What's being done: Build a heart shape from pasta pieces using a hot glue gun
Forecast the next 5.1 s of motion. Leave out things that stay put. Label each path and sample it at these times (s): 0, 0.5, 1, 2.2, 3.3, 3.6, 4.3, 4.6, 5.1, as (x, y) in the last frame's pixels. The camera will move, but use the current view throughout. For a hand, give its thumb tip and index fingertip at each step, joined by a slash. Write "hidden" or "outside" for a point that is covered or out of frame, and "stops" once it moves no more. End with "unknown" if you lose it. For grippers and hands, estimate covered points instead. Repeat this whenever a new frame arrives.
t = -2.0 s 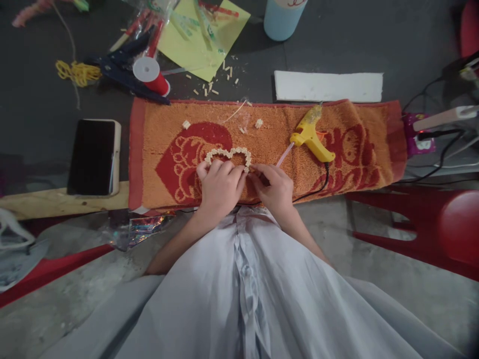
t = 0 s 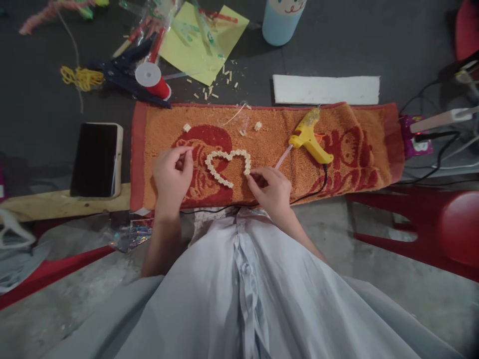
left hand: (189, 152)/(192, 150) (192, 162)/(198, 159) (192, 163)/(198, 160) (195, 167)/(202, 163) (210, 162)/(225, 153) (206, 162)/(222, 150) (193, 166)/(211, 159) (193, 171)/(210, 163) (196, 178)/(213, 170)

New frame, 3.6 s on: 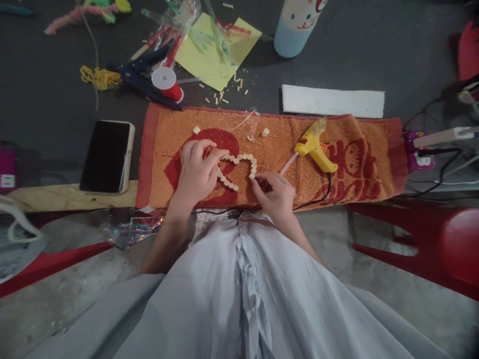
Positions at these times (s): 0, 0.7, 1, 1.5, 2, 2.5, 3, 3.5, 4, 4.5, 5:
left hand: (214, 164)/(230, 154) (201, 167)/(219, 161) (201, 172)/(217, 165) (203, 179)/(220, 172) (205, 181)/(221, 175) stops

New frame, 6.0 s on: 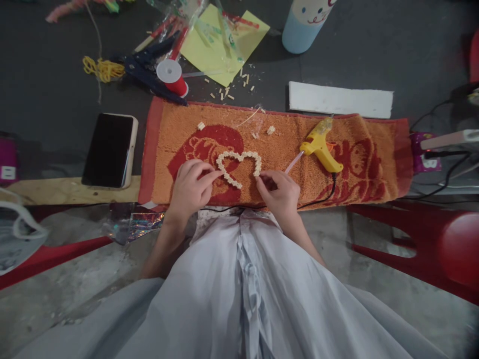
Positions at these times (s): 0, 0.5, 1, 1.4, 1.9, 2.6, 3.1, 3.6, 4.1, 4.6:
left hand: (209, 179)/(225, 173) (209, 179)/(225, 173) (210, 179)/(225, 173) (224, 178)/(234, 173) (252, 174)/(253, 175) stops

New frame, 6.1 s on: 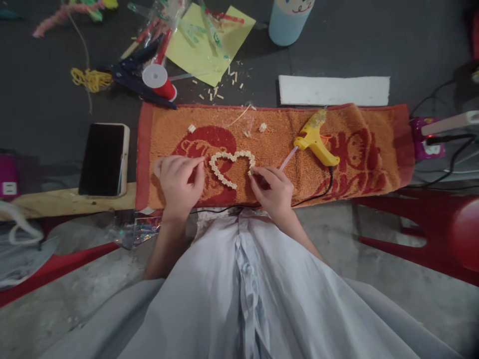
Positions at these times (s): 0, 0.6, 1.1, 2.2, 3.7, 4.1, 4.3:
left hand: (202, 164)/(205, 162) (197, 165)/(201, 163) (239, 175)/(244, 176) (244, 171)/(246, 175) (189, 169)/(191, 165) stops

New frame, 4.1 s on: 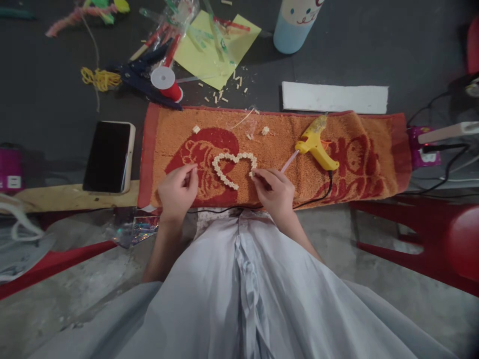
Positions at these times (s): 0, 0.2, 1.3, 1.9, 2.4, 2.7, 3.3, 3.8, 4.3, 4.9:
yellow hot glue gun: (314, 145) (314, 145) (314, 145) (314, 145) (314, 145) (313, 142) (337, 136) (385, 129) (319, 167) (305, 177)
small bundle of pasta pieces: (252, 175) (252, 174) (252, 173) (259, 172) (249, 166) (244, 161) (231, 162) (238, 162) (252, 164) (251, 167)
left hand: (194, 170)/(196, 166) (194, 170)/(197, 166) (248, 177)/(246, 178) (258, 181)/(258, 169) (249, 171)/(248, 160) (243, 164)/(246, 158) (235, 165)/(228, 157) (240, 166)/(237, 157) (249, 170)/(253, 160) (248, 172)/(252, 162)
right hand: (256, 177)/(251, 172) (256, 177)/(251, 172) (257, 177)/(251, 172) (266, 178)/(263, 180) (309, 157)/(310, 150) (314, 158)/(325, 145) (332, 143)/(329, 143) (381, 138)/(359, 140) (319, 180)/(303, 188) (303, 190)/(288, 199)

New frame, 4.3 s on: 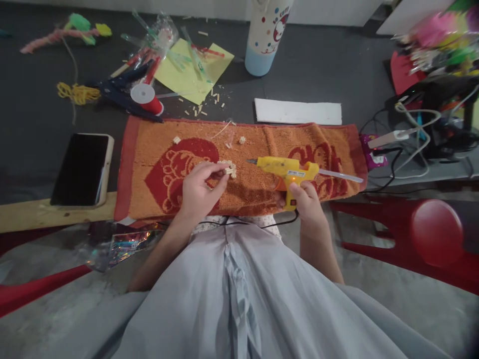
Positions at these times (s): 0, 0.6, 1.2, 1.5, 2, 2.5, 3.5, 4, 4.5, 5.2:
yellow hot glue gun: (287, 172) (276, 180) (277, 182) stops
right hand: (288, 183)/(278, 191) (275, 192)/(265, 202) (275, 194)/(269, 205) (277, 194)/(269, 205) (277, 194)/(271, 205) (276, 194)/(270, 205) (277, 195)/(269, 207) (279, 194)/(273, 206) stops

